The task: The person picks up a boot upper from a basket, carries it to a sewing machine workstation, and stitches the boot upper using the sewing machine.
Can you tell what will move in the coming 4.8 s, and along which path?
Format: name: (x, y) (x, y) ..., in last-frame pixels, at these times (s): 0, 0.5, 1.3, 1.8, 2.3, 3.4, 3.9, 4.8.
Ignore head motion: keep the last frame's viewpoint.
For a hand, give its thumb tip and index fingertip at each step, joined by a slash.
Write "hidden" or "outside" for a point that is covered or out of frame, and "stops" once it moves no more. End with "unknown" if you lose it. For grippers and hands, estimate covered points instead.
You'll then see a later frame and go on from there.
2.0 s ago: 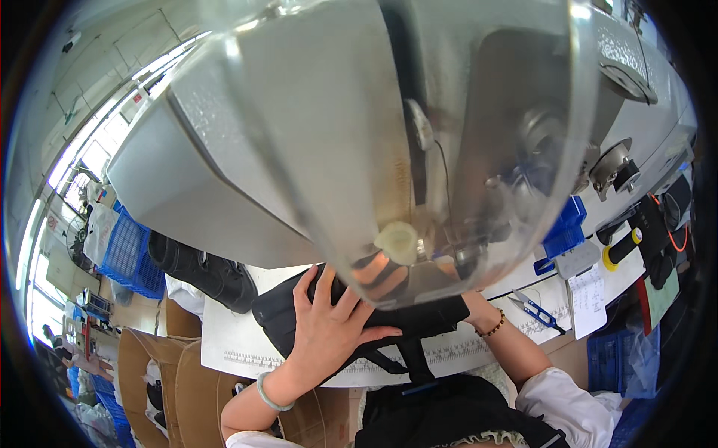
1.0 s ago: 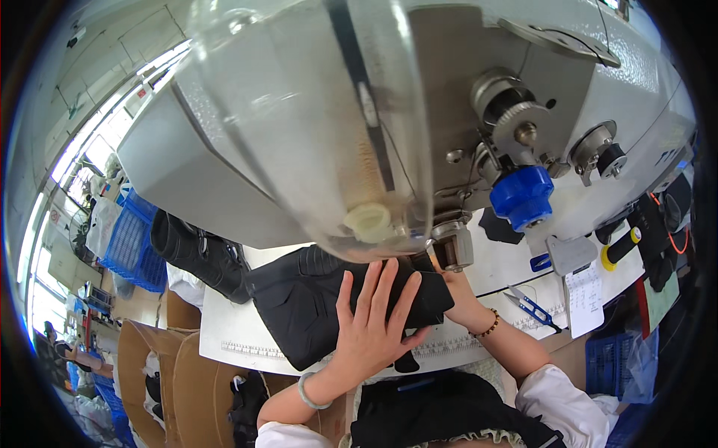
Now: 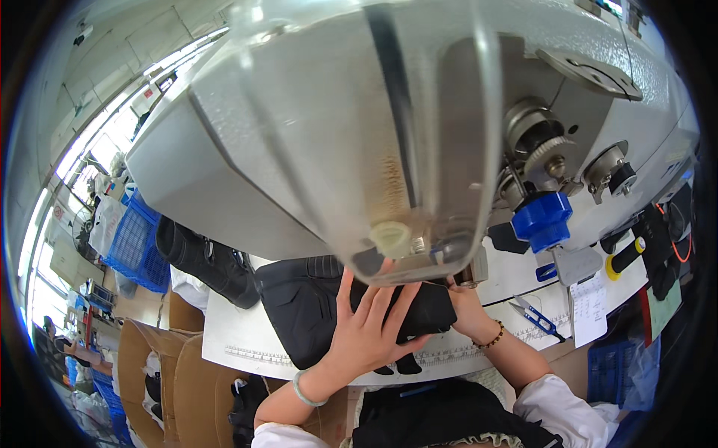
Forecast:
black boot upper with straps: (352, 307) (354, 304) (352, 307) (351, 303) (351, 301) (350, 294) (353, 290) (355, 287)
left hand: (427, 331)/(410, 286) (428, 330)/(411, 282) (422, 334)/(406, 291) (421, 333)/(405, 284) (423, 331)/(417, 283) (421, 328)/(412, 276) (412, 311)/(414, 285) (389, 320)/(416, 291)
right hand: (424, 292)/(413, 288) (425, 291)/(413, 282) (426, 297)/(413, 284) (427, 293)/(419, 276) (425, 297)/(418, 280) (422, 298)/(418, 275) (425, 307)/(418, 284) (432, 335)/(437, 325)

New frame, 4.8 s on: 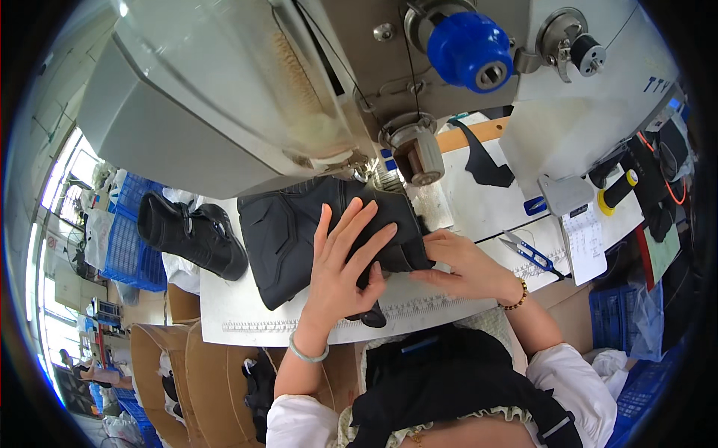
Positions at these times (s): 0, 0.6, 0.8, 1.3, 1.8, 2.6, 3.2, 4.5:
left hand: (369, 265)/(391, 227) (366, 260)/(385, 227) (363, 260)/(376, 228) (363, 260)/(377, 229) (374, 258)/(393, 215) (376, 259)/(392, 213) (377, 262)/(394, 214) (242, 235)/(241, 244)
right hand: (419, 278)/(423, 265) (420, 284)/(422, 265) (417, 286)/(422, 274) (416, 287)/(418, 268) (385, 250)/(386, 226) (401, 237)/(392, 224) (408, 231)/(402, 237) (403, 230)/(399, 235)

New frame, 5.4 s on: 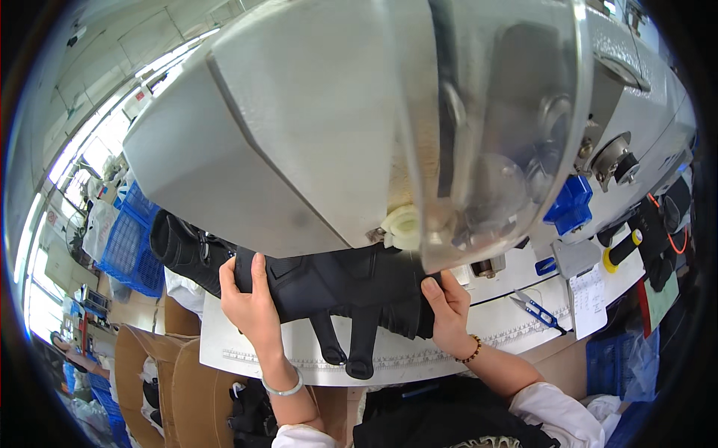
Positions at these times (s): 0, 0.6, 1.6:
black boot upper with straps: (334, 286) (327, 277) (369, 288)
left hand: (258, 258)/(248, 261) (250, 233)/(242, 222) (389, 323)/(385, 285)
right hand: (425, 284)/(417, 280) (414, 283)/(406, 279) (396, 293)/(396, 292)

